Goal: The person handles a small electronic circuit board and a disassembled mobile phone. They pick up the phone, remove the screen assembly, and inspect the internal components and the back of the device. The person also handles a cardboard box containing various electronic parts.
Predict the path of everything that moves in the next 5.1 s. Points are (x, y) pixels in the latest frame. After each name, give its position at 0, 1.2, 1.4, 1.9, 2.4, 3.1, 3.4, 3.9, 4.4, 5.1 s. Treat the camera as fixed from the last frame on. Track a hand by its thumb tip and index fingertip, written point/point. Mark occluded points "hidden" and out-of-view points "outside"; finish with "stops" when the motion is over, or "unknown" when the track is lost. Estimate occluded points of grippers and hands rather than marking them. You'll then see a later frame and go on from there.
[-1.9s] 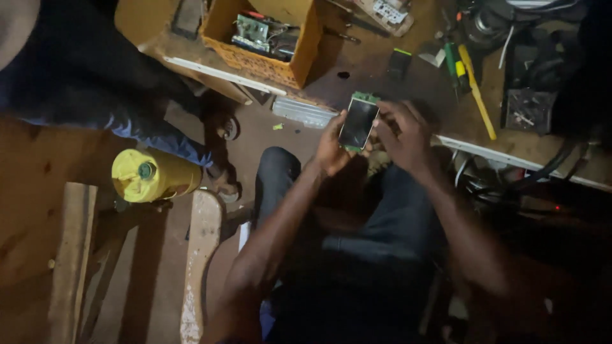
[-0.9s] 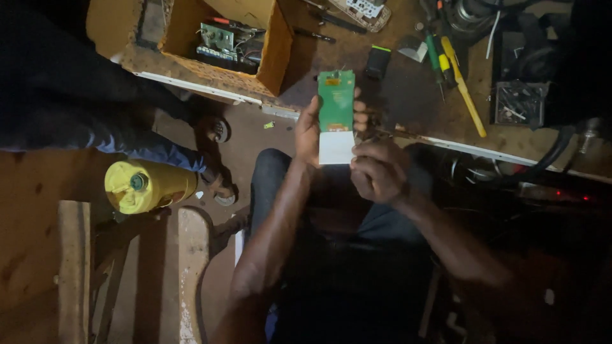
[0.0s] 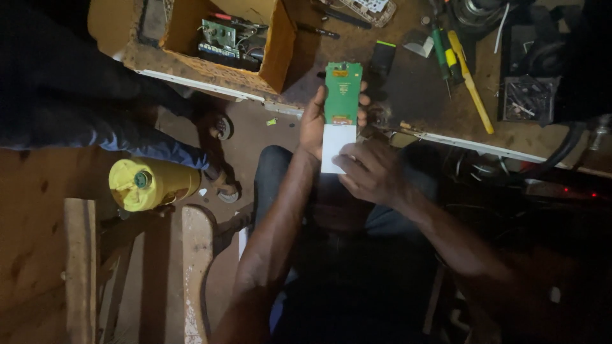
green phone circuit board with attached screen: (341, 107) (354, 109) (353, 113) (342, 113) (342, 102) (343, 63) (341, 62) (345, 66) (349, 66) (351, 80)
left hand: (322, 89)/(365, 86) (337, 101)/(357, 100) (334, 106)/(355, 106) (324, 99)/(360, 106) (323, 95)/(351, 88) (322, 58)/(354, 59) (318, 52)/(354, 54) (317, 52)/(357, 52) (318, 51)/(350, 57) (341, 93)/(349, 72)
right hand: (336, 162)/(338, 160) (371, 133)/(388, 101) (368, 129)/(380, 97) (369, 122)/(374, 104) (364, 125)/(360, 101) (364, 78)/(362, 87) (385, 80)/(382, 71) (394, 86)/(384, 53) (368, 96)/(381, 47) (355, 81)/(371, 52)

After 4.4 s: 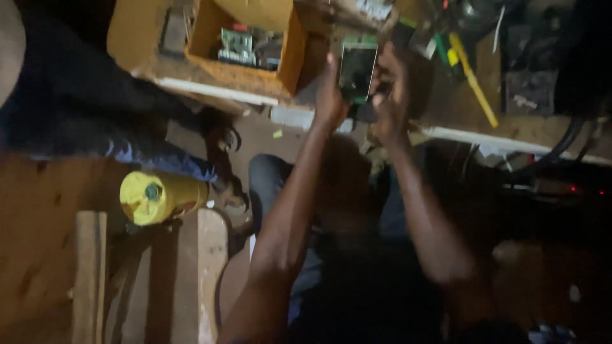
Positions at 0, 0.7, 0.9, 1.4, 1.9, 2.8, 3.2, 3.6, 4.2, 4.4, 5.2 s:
green phone circuit board with attached screen: (358, 70) (360, 83) (354, 88) (348, 99) (355, 95) (350, 91) (349, 91) (344, 90) (343, 89) (349, 91) (365, 94)
left hand: (329, 56)/(358, 62) (350, 97)/(357, 76) (338, 83)/(359, 74) (328, 84)/(357, 94) (333, 93)/(359, 90) (333, 90)/(364, 91) (331, 90)/(360, 90) (330, 86)/(355, 87) (330, 87)/(353, 86) (332, 90)/(356, 88) (342, 97)/(344, 82)
right hand: (379, 91)/(389, 48) (365, 82)/(379, 54) (363, 82)/(373, 59) (377, 80)/(384, 68) (371, 87)/(377, 74) (368, 82)/(366, 72) (367, 89)/(366, 77) (357, 123)/(358, 118) (350, 118)/(351, 108) (363, 100)/(373, 79) (383, 89)/(379, 84)

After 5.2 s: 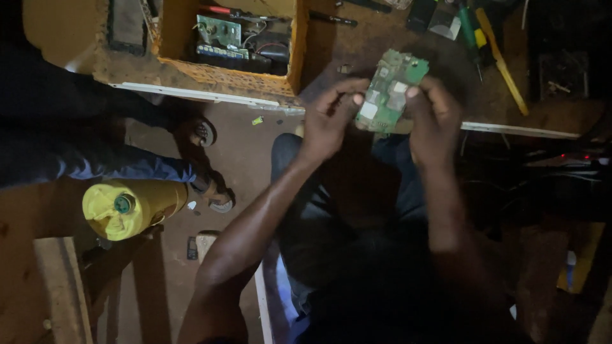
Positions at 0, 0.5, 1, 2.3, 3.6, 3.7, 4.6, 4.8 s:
green phone circuit board with attached screen: (390, 93) (386, 91) (387, 92) (368, 92) (367, 102) stops
left hand: (360, 96)/(362, 77) (360, 96)/(359, 79) (360, 94)/(365, 81) (342, 82)/(381, 92) (335, 100)/(358, 109) (335, 100)/(358, 109) (343, 99)/(364, 107) (347, 100)/(371, 108)
right hand: (416, 87)/(406, 79) (404, 78)/(393, 69) (406, 85)/(401, 71) (378, 144)/(389, 134) (372, 125)/(373, 114) (372, 125)/(372, 120) (380, 121)/(373, 122) (378, 122)/(375, 120)

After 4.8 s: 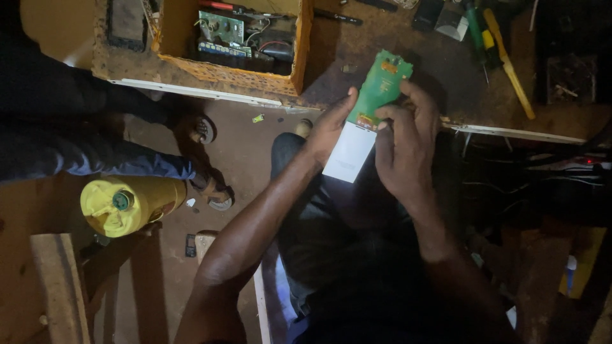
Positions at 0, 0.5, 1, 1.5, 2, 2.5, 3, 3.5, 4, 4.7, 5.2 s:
green phone circuit board with attached screen: (372, 103) (373, 103) (367, 101) (371, 101) (372, 109) (403, 83) (394, 78) stops
left hand: (351, 99)/(375, 108) (344, 98)/(367, 109) (345, 93)/(365, 104) (354, 93)/(375, 106) (353, 89)/(397, 106) (325, 73)/(378, 81) (330, 80)/(344, 74) (345, 91)/(327, 68) (347, 98)/(338, 82) (332, 90)/(315, 63) (442, 155)/(453, 137)
right hand: (383, 123)/(380, 121) (383, 125)/(383, 119) (369, 121)/(369, 119) (389, 102)/(390, 94) (402, 82)/(399, 63) (443, 66)/(442, 55) (439, 79)/(441, 67) (425, 97)/(441, 68) (424, 103)/(426, 97) (475, 152)/(481, 137) (594, 161)/(578, 159)

